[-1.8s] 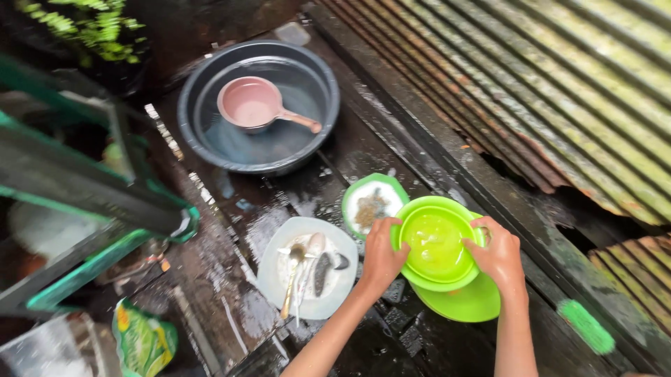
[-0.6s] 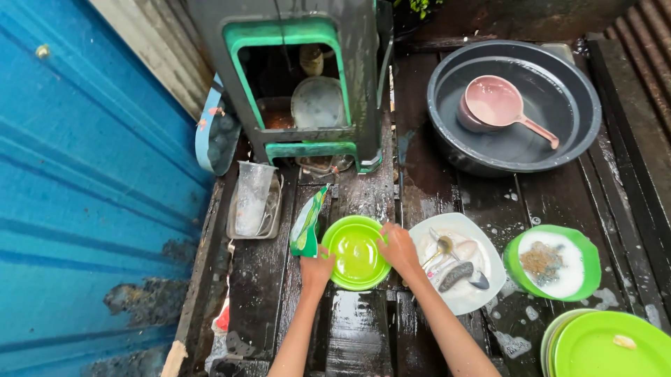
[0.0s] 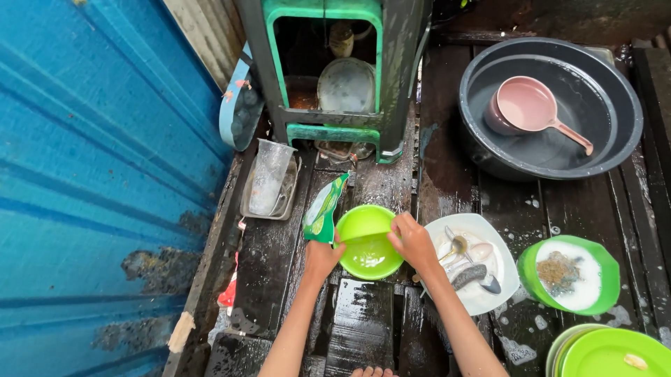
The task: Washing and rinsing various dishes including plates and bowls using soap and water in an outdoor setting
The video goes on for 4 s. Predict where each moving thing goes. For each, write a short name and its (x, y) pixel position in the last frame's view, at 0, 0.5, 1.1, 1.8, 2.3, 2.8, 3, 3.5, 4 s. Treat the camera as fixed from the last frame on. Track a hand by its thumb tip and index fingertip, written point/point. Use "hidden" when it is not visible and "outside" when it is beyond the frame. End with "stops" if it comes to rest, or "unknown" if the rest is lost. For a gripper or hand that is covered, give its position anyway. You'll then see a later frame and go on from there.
small green bowl: (368, 230) (408, 245) (471, 246) (501, 249) (493, 237) (519, 253) (515, 252) (491, 253) (480, 252)
soapy mesh scrubber: (560, 271) (560, 271) (564, 262) (480, 231) (484, 223) (489, 232) (470, 238) (466, 250) (500, 250)
left hand: (342, 250)/(337, 249) (380, 251)/(393, 220) (459, 224)/(452, 221) (498, 223)/(504, 215) (496, 210)/(497, 204) (525, 226)/(516, 221) (509, 220)/(515, 213) (481, 225)/(485, 221) (478, 215)/(474, 218)
right hand: (391, 232)/(395, 232) (435, 242)/(445, 237) (546, 263)/(569, 249) (470, 242)/(463, 230) (460, 247)/(460, 224) (480, 249)/(469, 230) (455, 245)/(458, 222) (457, 259)/(452, 237) (471, 270)/(477, 238)

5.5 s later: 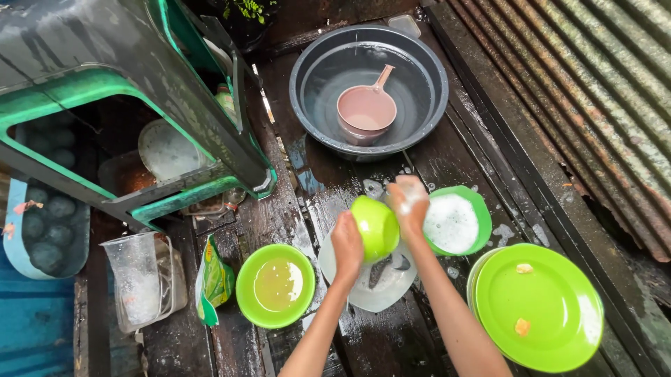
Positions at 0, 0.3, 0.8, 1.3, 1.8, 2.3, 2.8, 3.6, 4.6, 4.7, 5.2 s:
small green bowl: (373, 228) (358, 224) (373, 217) (352, 204) (374, 217) (368, 227) (366, 235) (367, 237) (369, 236) (366, 232) (363, 239)
soapy mesh scrubber: (407, 197) (374, 208) (417, 216) (389, 232) (409, 244) (385, 216) (352, 242) (350, 238) (360, 223) (358, 215) (361, 227)
left hand: (346, 212)/(361, 214) (344, 212)/(357, 213) (337, 211)/(354, 208) (377, 220)/(373, 223) (369, 245)/(337, 200) (353, 239)/(359, 208) (337, 239)/(361, 227) (333, 226)/(363, 223) (347, 210)/(370, 222) (344, 211)/(367, 225) (338, 216)/(361, 229)
right hand: (391, 189)/(396, 184) (351, 206)/(364, 198) (404, 203)/(405, 205) (379, 209)/(382, 212) (389, 232)/(387, 216) (374, 217)/(373, 214) (345, 253)/(343, 239) (348, 253)/(342, 234) (360, 234)/(360, 236) (357, 230)/(352, 233) (357, 248)/(351, 225)

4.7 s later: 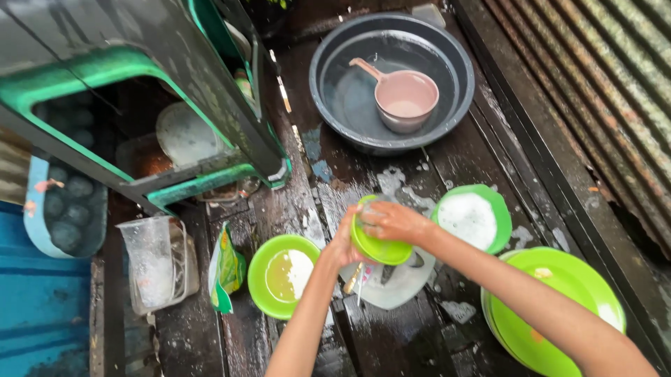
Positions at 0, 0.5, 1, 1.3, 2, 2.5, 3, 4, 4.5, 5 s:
small green bowl: (381, 231) (377, 238) (381, 236) (376, 226) (372, 225) (370, 227) (377, 231) (367, 236) (381, 241) (382, 243)
soapy mesh scrubber: (373, 214) (376, 226) (390, 223) (378, 241) (373, 241) (370, 248) (376, 235) (372, 234) (375, 234) (367, 239)
left hand: (360, 209)/(381, 224) (353, 214)/(375, 228) (366, 216)/(377, 226) (370, 218)/(362, 200) (370, 234)/(360, 199) (357, 236)/(354, 206) (370, 237)/(363, 206) (337, 239)/(359, 221) (360, 247)/(363, 209) (351, 232)/(369, 224)
right hand: (371, 229)/(366, 231) (371, 247)/(367, 224) (390, 233)/(379, 223) (373, 251)/(376, 237) (364, 245)/(363, 234) (356, 246)/(355, 232) (360, 225)/(357, 220) (372, 260)/(375, 220) (366, 252)/(368, 221) (364, 257)/(357, 236)

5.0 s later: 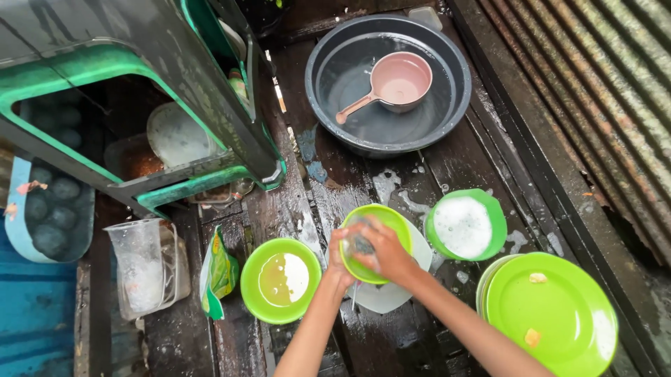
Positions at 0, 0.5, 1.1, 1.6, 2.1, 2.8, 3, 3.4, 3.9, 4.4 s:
small green bowl: (376, 243) (370, 231) (391, 235) (386, 231) (374, 203) (370, 208) (370, 228) (390, 226) (396, 229) (337, 189)
soapy mesh scrubber: (362, 239) (363, 239) (415, 191) (394, 200) (386, 238) (376, 235) (410, 220) (426, 213) (429, 227) (468, 229)
left hand: (346, 232)/(363, 223) (341, 210)/(366, 219) (367, 217)/(373, 232) (373, 219)/(383, 227) (340, 211)/(347, 203) (340, 213)/(347, 209) (343, 219)/(352, 217) (371, 218)/(380, 231) (394, 230)/(397, 237) (341, 206)/(346, 205)
right hand: (359, 257)/(352, 236) (357, 265)/(347, 245) (398, 179)/(405, 184) (378, 205)/(387, 198) (368, 241)/(383, 227) (363, 232)/(376, 228) (400, 215)/(415, 210) (410, 216)/(428, 207) (420, 214)/(435, 216) (479, 229)/(481, 214)

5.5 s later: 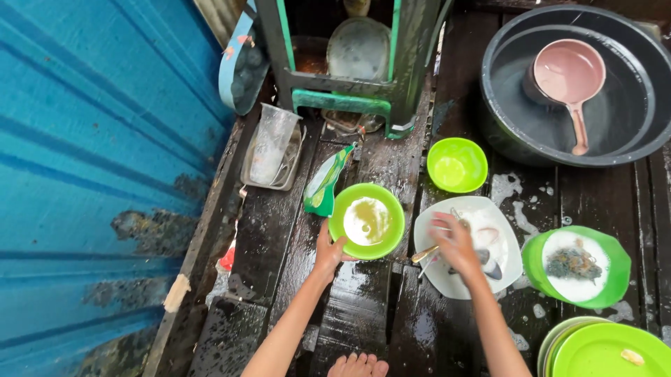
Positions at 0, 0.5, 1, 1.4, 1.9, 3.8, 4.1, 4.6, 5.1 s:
larger green bowl: (366, 221) (361, 240) (369, 248) (372, 249) (375, 248) hidden (398, 211) (433, 183) (478, 155)
pink water dipper: (567, 72) (567, 72) (567, 72) (567, 72) (567, 72) (541, 88) (536, 80) (586, 85) (585, 104)
left hand: (341, 239)/(334, 217) (336, 258)/(331, 228) (347, 272)/(341, 237) (354, 276)/(349, 243) (366, 282)/(369, 251) unknown
right hand: (432, 232)/(436, 214) (389, 230)/(384, 215) (393, 235)/(392, 222) (394, 235)/(393, 220) (399, 235)/(402, 221) (563, 100)/(580, 103) (568, 80)/(582, 93) (600, 110)/(600, 118) (604, 130)/(619, 131)

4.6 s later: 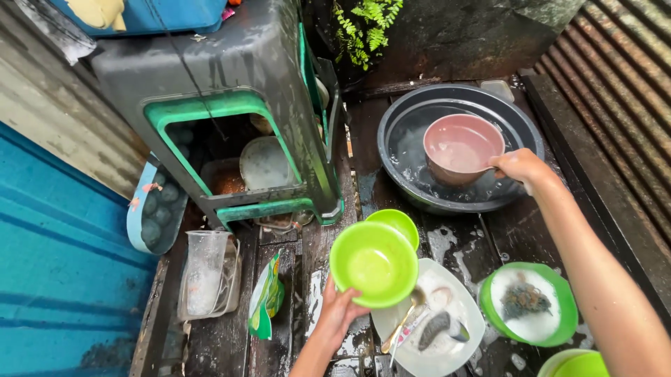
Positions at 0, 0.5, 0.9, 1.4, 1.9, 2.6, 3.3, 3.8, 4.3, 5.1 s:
larger green bowl: (373, 264) (403, 228) (407, 231) (414, 240) (418, 264) (420, 274) (413, 282) (374, 278) (322, 343) outside
pink water dipper: (463, 148) (468, 165) (464, 172) (463, 165) (473, 178) (473, 178) (473, 178) (473, 178) (473, 178) hidden
left hand: (366, 294)/(338, 262) (394, 254)/(368, 227) (396, 258)/(368, 232) (396, 268)/(376, 241) (402, 291)/(385, 256) (406, 305)/(383, 272) (393, 311)/(373, 273) (359, 307)/(342, 274) outside/(287, 348) outside
right hand: (484, 162)/(489, 167) (494, 178)/(508, 174) (494, 187)/(501, 190) (483, 181)/(486, 188) (445, 237)/(435, 228) (392, 283)/(393, 292) (452, 284)/(451, 288) (413, 285)/(407, 267) (338, 311)/(332, 298) (278, 348)/(268, 339)

